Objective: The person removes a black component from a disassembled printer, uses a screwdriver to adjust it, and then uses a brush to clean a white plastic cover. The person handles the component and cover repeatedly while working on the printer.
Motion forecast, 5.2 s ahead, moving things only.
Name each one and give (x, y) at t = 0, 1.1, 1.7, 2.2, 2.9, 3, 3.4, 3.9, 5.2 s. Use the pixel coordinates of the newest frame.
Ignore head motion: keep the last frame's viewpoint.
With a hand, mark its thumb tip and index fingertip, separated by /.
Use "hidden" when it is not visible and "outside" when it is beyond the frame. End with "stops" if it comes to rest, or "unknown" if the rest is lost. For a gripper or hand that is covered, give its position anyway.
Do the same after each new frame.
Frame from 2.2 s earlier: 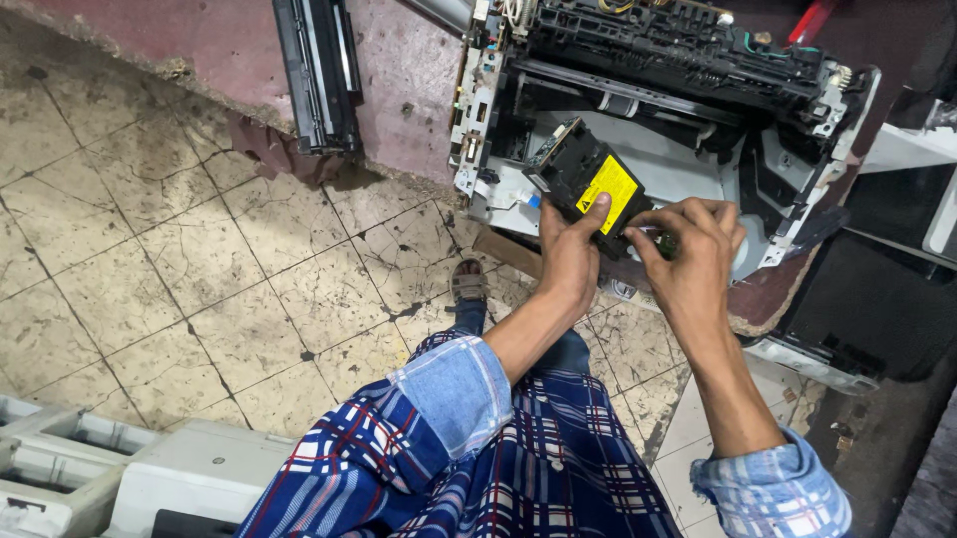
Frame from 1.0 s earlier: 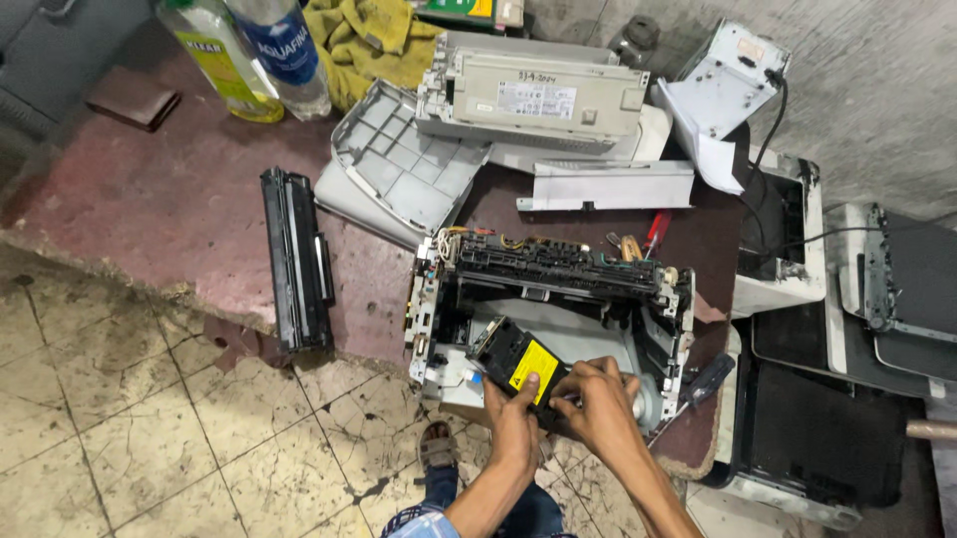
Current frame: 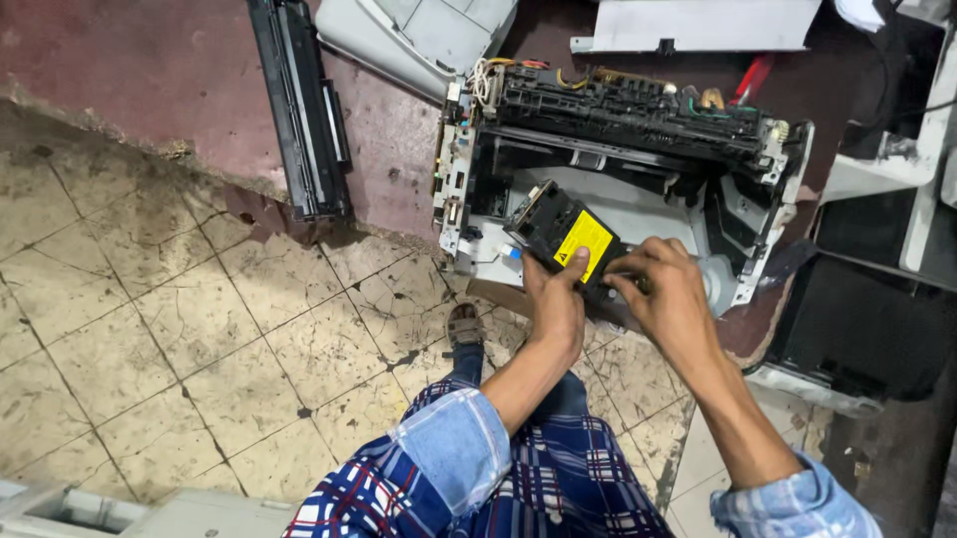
black laser scanner unit with yellow label: (577, 244) (575, 242) (572, 245) (575, 242) (576, 245) (577, 245) (578, 243) (571, 241) (581, 276)
left hand: (584, 254)/(552, 229) (588, 255)/(553, 232) (586, 253)/(550, 230) (587, 252)/(548, 232) (590, 254)/(554, 232) (591, 254)/(555, 234) (589, 254)/(550, 237) (585, 251)/(544, 235) (574, 298)/(521, 264)
right hand: (612, 282)/(614, 265) (604, 295)/(602, 278) (608, 296)/(608, 279) (609, 297)/(609, 279) (611, 295)/(615, 278) (607, 294)/(612, 278) (608, 300)/(610, 275) (614, 304)/(626, 223) (578, 272)/(577, 216)

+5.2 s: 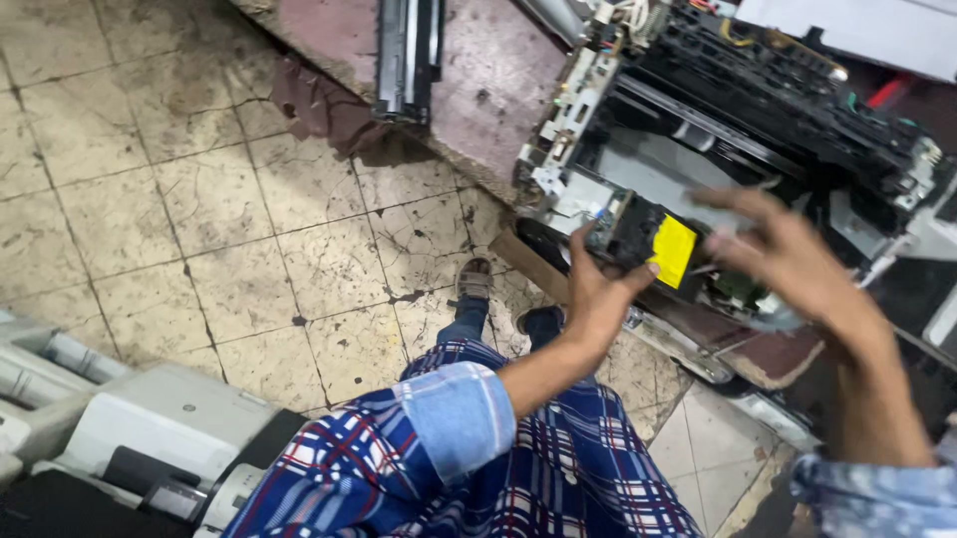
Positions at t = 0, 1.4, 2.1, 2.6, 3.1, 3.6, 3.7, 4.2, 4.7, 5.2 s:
left hand: (657, 269)/(604, 222) (670, 272)/(630, 228) (665, 266)/(628, 227) (664, 265)/(631, 227) (659, 267)/(625, 227) (659, 265)/(623, 226) (659, 265)/(625, 226) (658, 266)/(627, 230) (659, 266)/(626, 227) (657, 263)/(621, 225)
right hand: (676, 243)/(686, 186) (634, 193)/(626, 198) (632, 197)/(625, 200) (628, 195)/(622, 198) (631, 201)/(624, 202) (630, 188)/(621, 191) (629, 192)/(620, 195) stops

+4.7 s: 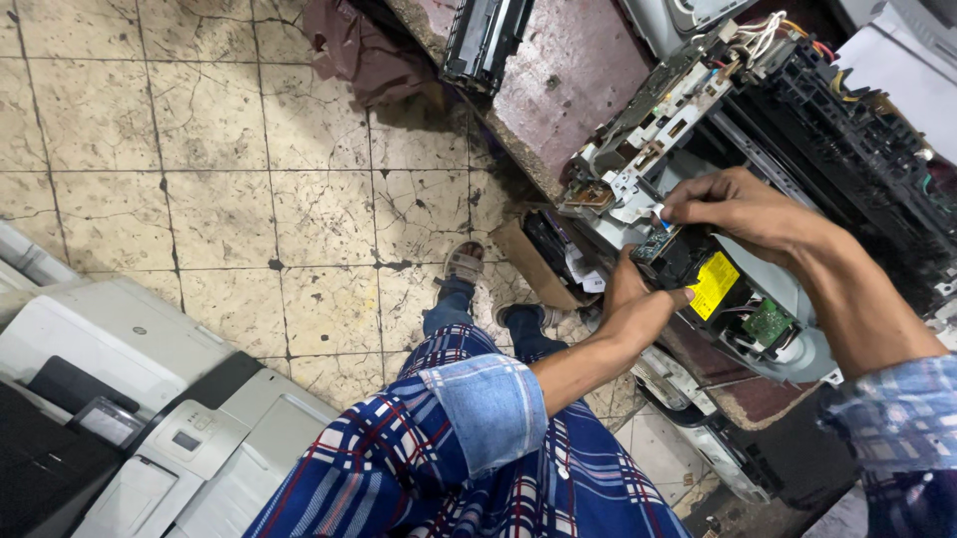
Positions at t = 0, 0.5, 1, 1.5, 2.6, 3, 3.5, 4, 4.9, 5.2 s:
black laser scanner unit with yellow label: (710, 284) (710, 281) (709, 281) (705, 287) (729, 265) (708, 273) (712, 278) (706, 264) stops
left hand: (689, 293)/(662, 248) (688, 290)/(657, 244) (686, 290)/(658, 247) (687, 296)/(654, 250) (657, 270)/(696, 228) (665, 284)/(762, 229) (655, 282)/(748, 234) (656, 291)/(730, 227) (646, 273)/(742, 240) (656, 280)/(747, 241)
right hand: (670, 217)/(660, 215) (673, 217)/(666, 213) (667, 219)/(662, 215) (670, 219)/(665, 215) (697, 318)/(753, 221) (702, 321)/(757, 248) (701, 325)/(749, 237) (725, 321)/(795, 262) (873, 328)/(877, 311) (868, 335)/(883, 319)

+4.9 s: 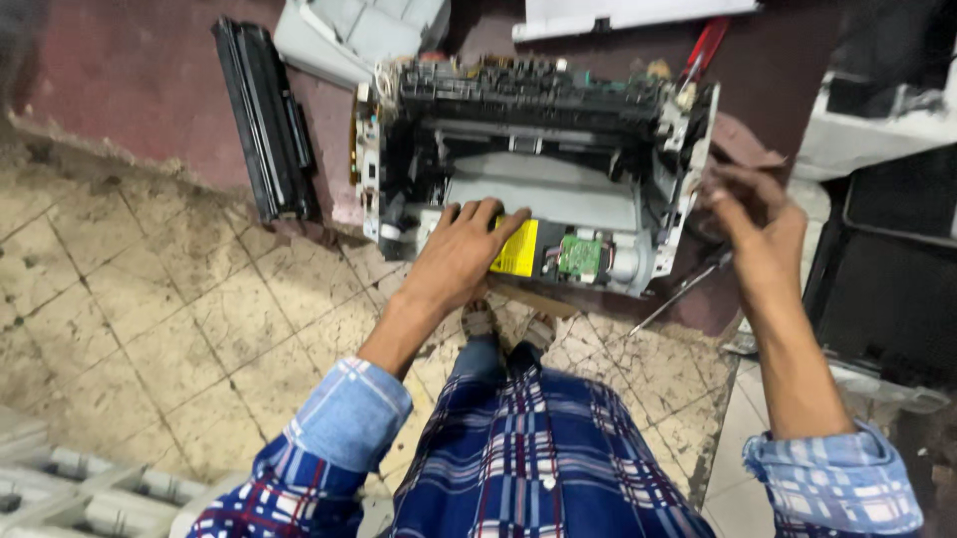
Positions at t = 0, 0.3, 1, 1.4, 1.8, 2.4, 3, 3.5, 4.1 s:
long screwdriver with dark handle: (721, 260) (721, 260) (716, 285) outside outside (955, 462) (854, 460) (751, 459) (648, 420)
small metal screw: hidden hidden hidden hidden hidden hidden (593, 344) (576, 355) (563, 316)
left hand: (480, 282)/(525, 210) (492, 282)/(528, 209) (635, 364)/(638, 343) (650, 325)/(659, 274) (691, 278)/(707, 256) (771, 317)/(763, 294) (581, 343)/(602, 336) (557, 348)/(583, 352) (568, 322)/(616, 340)
right hand: (711, 200)/(713, 179) (707, 210)/(718, 185) (708, 298)/(759, 278) (922, 386)/(942, 359) outside outside (815, 432)/(907, 427) (740, 435)/(839, 451) (660, 391)/(731, 411)

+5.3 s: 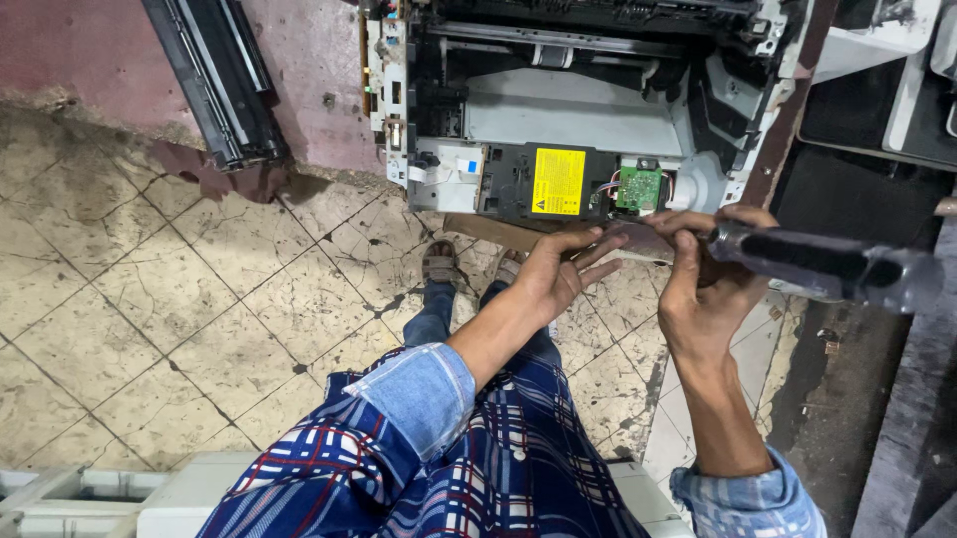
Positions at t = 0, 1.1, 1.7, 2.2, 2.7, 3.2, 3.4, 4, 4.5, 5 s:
long screwdriver with dark handle: (733, 244) (709, 250) (736, 227) (792, 265) (763, 270) (752, 268) (773, 288) (824, 344) (834, 385) (808, 362)
small metal screw: hidden hidden (637, 217) hidden hidden hidden (628, 225) (623, 249) (637, 257) hidden
left hand: (591, 234)/(600, 230) (588, 237)/(600, 231) (587, 235)/(598, 230) (588, 257)/(606, 240) (598, 243)/(621, 233) (607, 240)/(627, 228) (607, 240)/(629, 228) (601, 250)/(612, 237) (613, 245)/(620, 245) (613, 232)/(619, 239)
right hand: (676, 235)/(716, 218) (653, 253)/(682, 228) (688, 219)/(737, 198) (731, 237)/(802, 226) (708, 251)/(769, 252) (705, 249)/(767, 247) (717, 262)/(786, 267) (756, 322)/(839, 324) (756, 339)/(836, 355) (812, 284)/(879, 300)

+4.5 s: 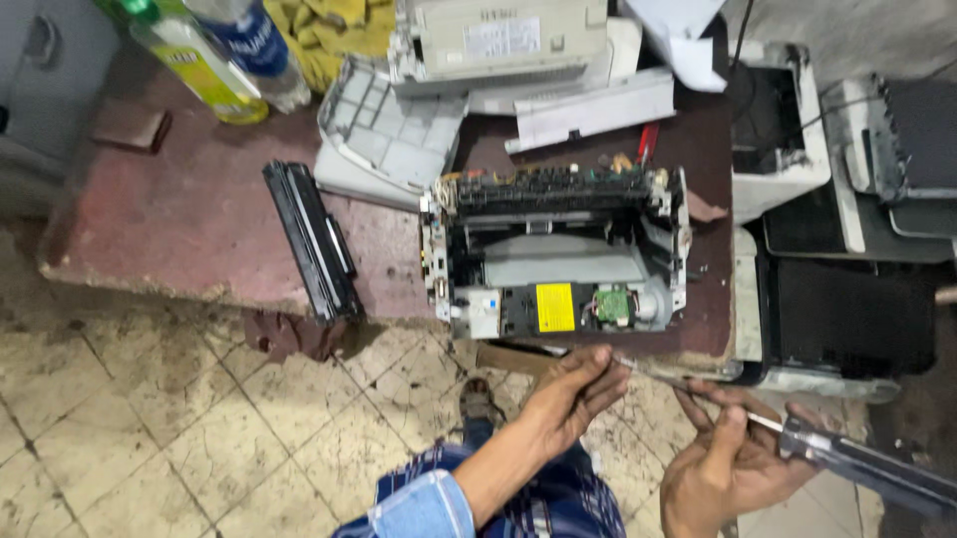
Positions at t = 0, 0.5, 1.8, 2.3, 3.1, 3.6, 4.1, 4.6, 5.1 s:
long screwdriver with dark handle: (792, 436) (768, 421) (672, 349) (643, 335) (643, 358) (656, 376) (667, 346) (660, 357) (659, 354)
left hand: (596, 352)/(602, 351) (597, 344)/(605, 350) (590, 364)/(599, 355) (586, 363)/(600, 357) (581, 365)/(594, 356) (584, 377)/(597, 369) (593, 366)/(606, 355) stops
right hand: (720, 407)/(786, 411) (744, 356)/(799, 361) (633, 343)/(652, 324) (613, 346)/(627, 333) (608, 351)/(613, 333) (615, 343)/(616, 319) (615, 340)/(621, 314) (611, 346)/(615, 314) (611, 343)/(611, 326)

